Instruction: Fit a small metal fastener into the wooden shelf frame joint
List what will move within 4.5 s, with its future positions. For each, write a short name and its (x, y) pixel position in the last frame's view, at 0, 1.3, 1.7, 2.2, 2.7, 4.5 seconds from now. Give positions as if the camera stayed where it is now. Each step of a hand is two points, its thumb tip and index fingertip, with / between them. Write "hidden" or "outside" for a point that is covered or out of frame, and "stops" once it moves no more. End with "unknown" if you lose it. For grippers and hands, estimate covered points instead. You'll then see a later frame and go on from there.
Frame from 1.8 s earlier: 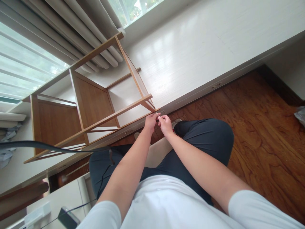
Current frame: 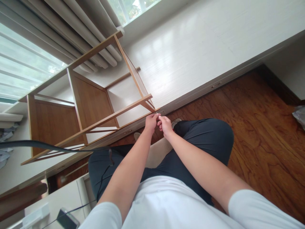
left hand: (159, 114)/(160, 115) (159, 113)/(160, 115) (155, 113)/(158, 117) (140, 129)/(142, 130) (107, 162)/(111, 161) (107, 182)/(109, 175)

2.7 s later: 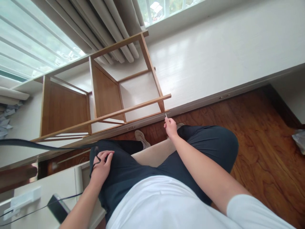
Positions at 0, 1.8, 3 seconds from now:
left hand: (112, 154)/(114, 153) (108, 173)/(110, 166) (108, 173)/(111, 167)

